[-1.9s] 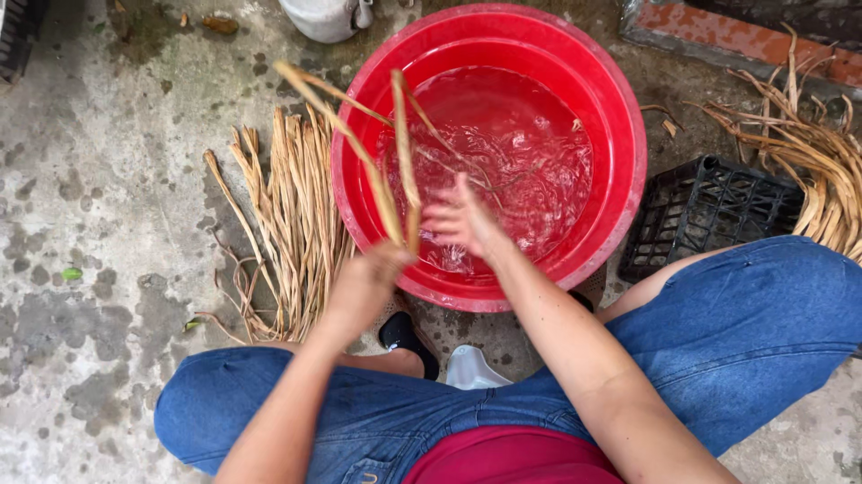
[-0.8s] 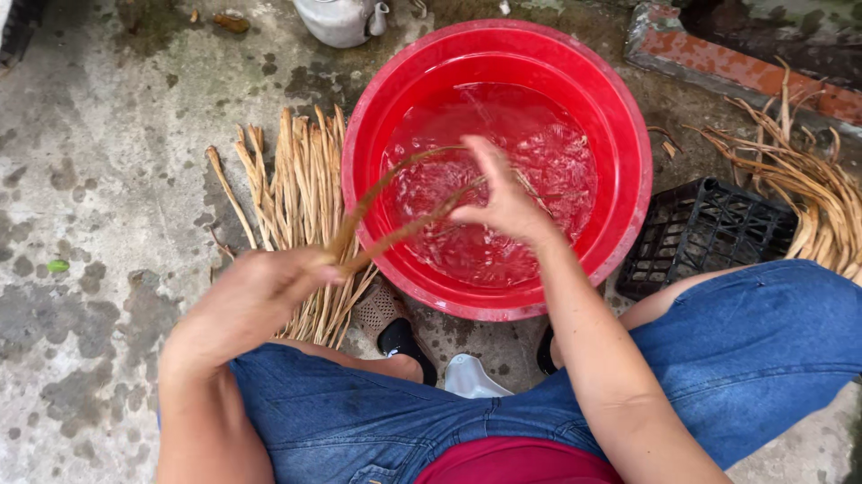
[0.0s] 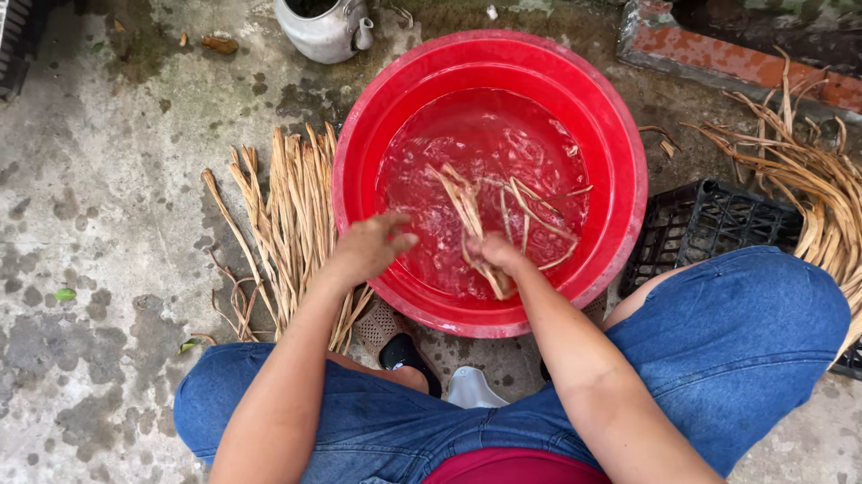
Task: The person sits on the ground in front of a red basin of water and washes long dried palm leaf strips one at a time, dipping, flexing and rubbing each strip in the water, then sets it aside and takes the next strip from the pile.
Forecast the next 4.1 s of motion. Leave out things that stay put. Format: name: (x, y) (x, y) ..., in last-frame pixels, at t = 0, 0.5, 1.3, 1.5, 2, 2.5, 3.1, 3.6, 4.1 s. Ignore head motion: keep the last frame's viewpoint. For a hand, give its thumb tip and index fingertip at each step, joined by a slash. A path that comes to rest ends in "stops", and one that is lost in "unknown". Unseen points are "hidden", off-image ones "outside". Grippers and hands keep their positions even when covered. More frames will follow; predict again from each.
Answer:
small bunch of dried palm leaf strips: (474, 229) (477, 152) (479, 221) (465, 201) (478, 208) (476, 206) (476, 202) (443, 191) (494, 251)
left hand: (416, 240)/(406, 219) (467, 231)/(463, 187) (462, 267)/(468, 251) (463, 247)/(462, 233) (462, 255)/(468, 255) (465, 249)/(473, 254) (468, 250)/(465, 257) (431, 233)/(443, 221) (490, 275)/(485, 292)
right hand: (461, 235)/(458, 246) (470, 186)/(450, 187) (566, 172)/(536, 177) (468, 198)/(462, 207) (558, 179)/(539, 187) (476, 203)/(466, 216) (460, 203)/(458, 223) (542, 177)/(510, 199) (513, 190)/(501, 192)

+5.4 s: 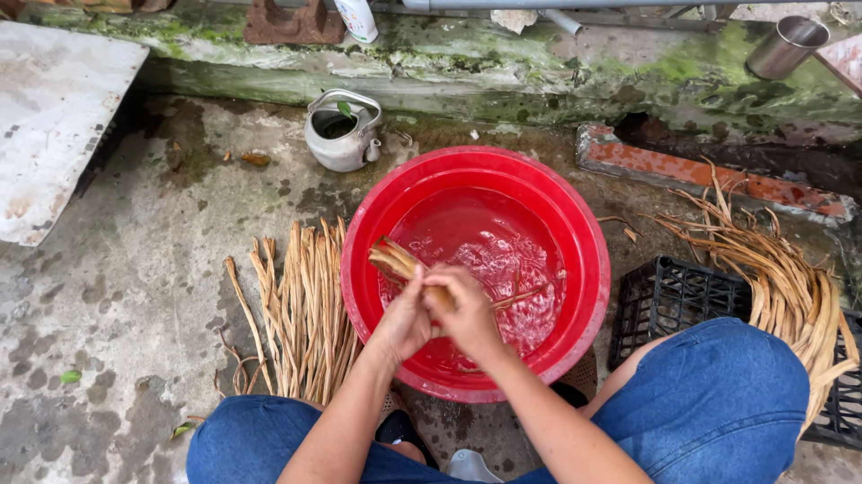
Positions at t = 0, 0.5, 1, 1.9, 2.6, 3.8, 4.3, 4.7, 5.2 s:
small bunch of dried palm leaf strips: (418, 276) (452, 270) (413, 279) (446, 231) (437, 278) (861, 310) outside outside (802, 379)
left hand: (411, 268)/(442, 268) (466, 323)/(468, 351) (268, 325)/(288, 349) (473, 333)/(466, 317) (420, 289)/(425, 286) (421, 286)/(424, 283) (408, 292)/(411, 288) (412, 293)/(416, 291) (410, 297)/(413, 295)
right hand: (426, 294)/(425, 282) (440, 296)/(429, 289) (568, 209)/(558, 207) (497, 298)/(492, 296) (484, 322)/(487, 332) outside unknown

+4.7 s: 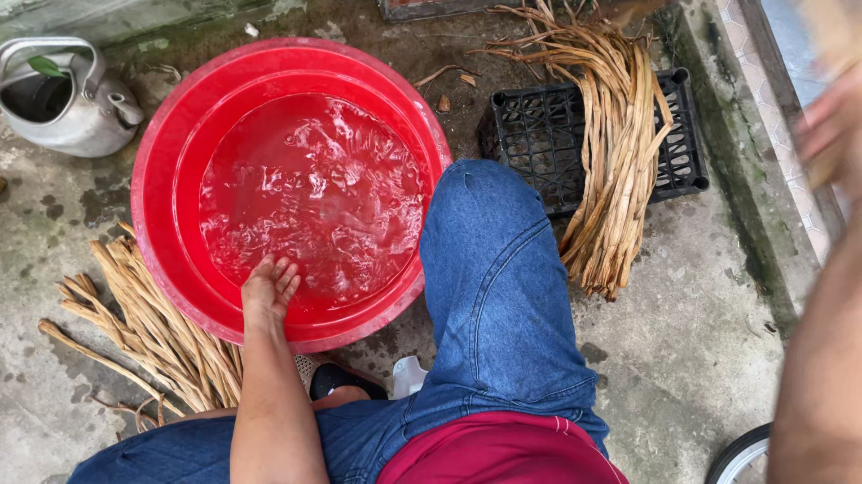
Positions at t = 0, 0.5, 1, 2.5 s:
small bunch of dried palm leaf strips: (822, 34) (638, 159) hidden hidden
left hand: (267, 257)/(273, 250) (266, 263)/(271, 257) (144, 294)/(145, 281) (116, 401)/(110, 398)
right hand: (812, 81)/(785, 83) (633, 257)/(645, 262) (480, 113)/(467, 80) (334, 220)/(310, 195)

